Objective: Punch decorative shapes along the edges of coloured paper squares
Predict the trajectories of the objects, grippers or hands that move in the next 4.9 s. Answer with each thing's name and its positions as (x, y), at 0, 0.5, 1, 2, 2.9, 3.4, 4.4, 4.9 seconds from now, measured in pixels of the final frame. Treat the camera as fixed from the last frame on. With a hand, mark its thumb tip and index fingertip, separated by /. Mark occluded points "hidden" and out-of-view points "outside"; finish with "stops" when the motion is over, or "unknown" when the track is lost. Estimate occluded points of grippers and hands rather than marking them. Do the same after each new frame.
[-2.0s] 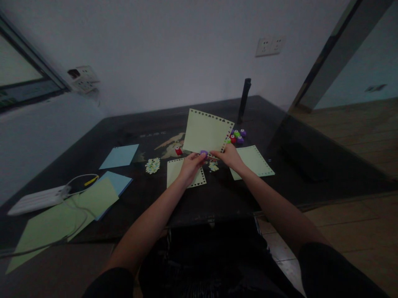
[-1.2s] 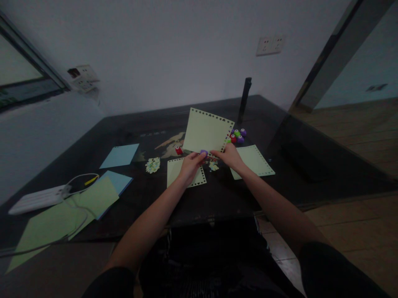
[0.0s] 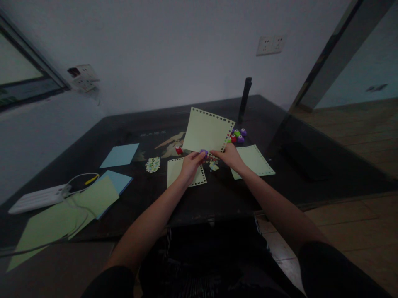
light green punched paper square: (208, 132) (212, 134) (216, 137) (219, 135) (226, 131) (228, 129) (269, 125) (266, 127)
purple craft punch: (204, 154) (207, 155) (211, 158) (212, 157) (212, 162) (210, 160) (209, 144) (210, 142)
left hand: (206, 153)/(206, 154) (209, 155)/(209, 155) (214, 157)/(214, 159) (215, 158)/(214, 156) (214, 169)/(215, 152) (211, 167)/(214, 156) (215, 145)/(215, 142) unknown
right hand: (212, 151)/(211, 150) (216, 154)/(215, 153) (219, 157)/(219, 158) (220, 156)/(219, 158) (223, 149)/(222, 153) (225, 148)/(223, 152) (260, 145)/(259, 148) (259, 146)/(259, 149)

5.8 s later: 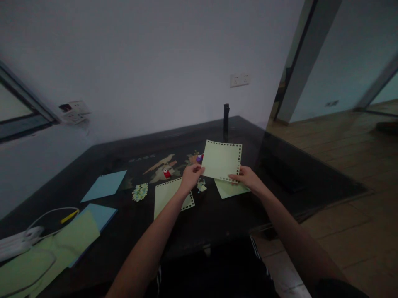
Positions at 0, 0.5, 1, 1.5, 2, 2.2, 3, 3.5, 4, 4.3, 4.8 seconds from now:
light green punched paper square: (222, 161) (220, 160) (229, 167) (232, 177) stops
red craft punch: (167, 175) (167, 175) (167, 175) (167, 175) (167, 175) (167, 175) (167, 175) (167, 175) (166, 173) (167, 173) (173, 170)
left hand: (204, 168)/(205, 169) (205, 174)/(204, 172) (217, 181)/(213, 179) (221, 190)/(220, 186) (221, 191)/(221, 187) (221, 191)/(221, 187) (176, 176)/(178, 175) (162, 181)/(163, 179) (166, 189)/(166, 180) stops
right hand: (229, 176)/(228, 171) (234, 167)/(235, 167) (245, 167)/(245, 163) (249, 175)/(247, 170) (249, 177)/(247, 172) (249, 177)/(246, 173) (236, 168)/(235, 168) (176, 172)/(175, 173) (163, 175)/(167, 169) (165, 176)/(166, 168) (173, 174)/(173, 168)

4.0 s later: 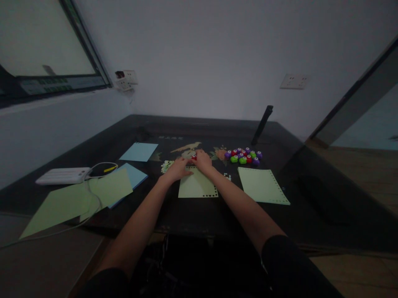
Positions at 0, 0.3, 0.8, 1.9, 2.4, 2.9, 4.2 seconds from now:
red craft punch: (194, 158) (195, 158) (201, 157) (231, 166) (233, 166) (234, 164) (231, 166)
light green punched paper square: (197, 183) (197, 183) (197, 183) (206, 172) (218, 172) (220, 168) (211, 151)
left hand: (192, 173)/(193, 165) (191, 174)/(192, 165) (190, 174)/(191, 166) (195, 161)/(193, 160) (205, 162)/(205, 158) (214, 180)/(211, 181) (209, 168)/(206, 171)
right hand: (191, 159)/(195, 155) (193, 160)/(195, 153) (200, 161)/(201, 156) (231, 165)/(229, 164) (231, 166)/(230, 164) (233, 165)/(234, 162) (233, 166)/(233, 162)

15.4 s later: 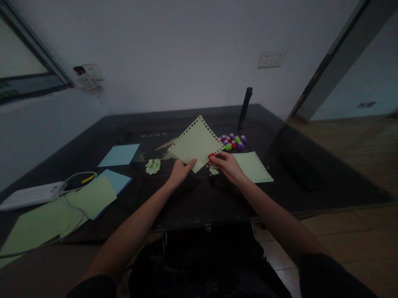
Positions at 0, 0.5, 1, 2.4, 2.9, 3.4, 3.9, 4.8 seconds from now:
left hand: (196, 159)/(194, 154) (196, 160)/(195, 157) (195, 159)/(194, 156) (196, 160)/(196, 158) (195, 159)/(195, 158) (194, 158)/(193, 159) (194, 158)/(193, 163) (197, 161)/(196, 162)

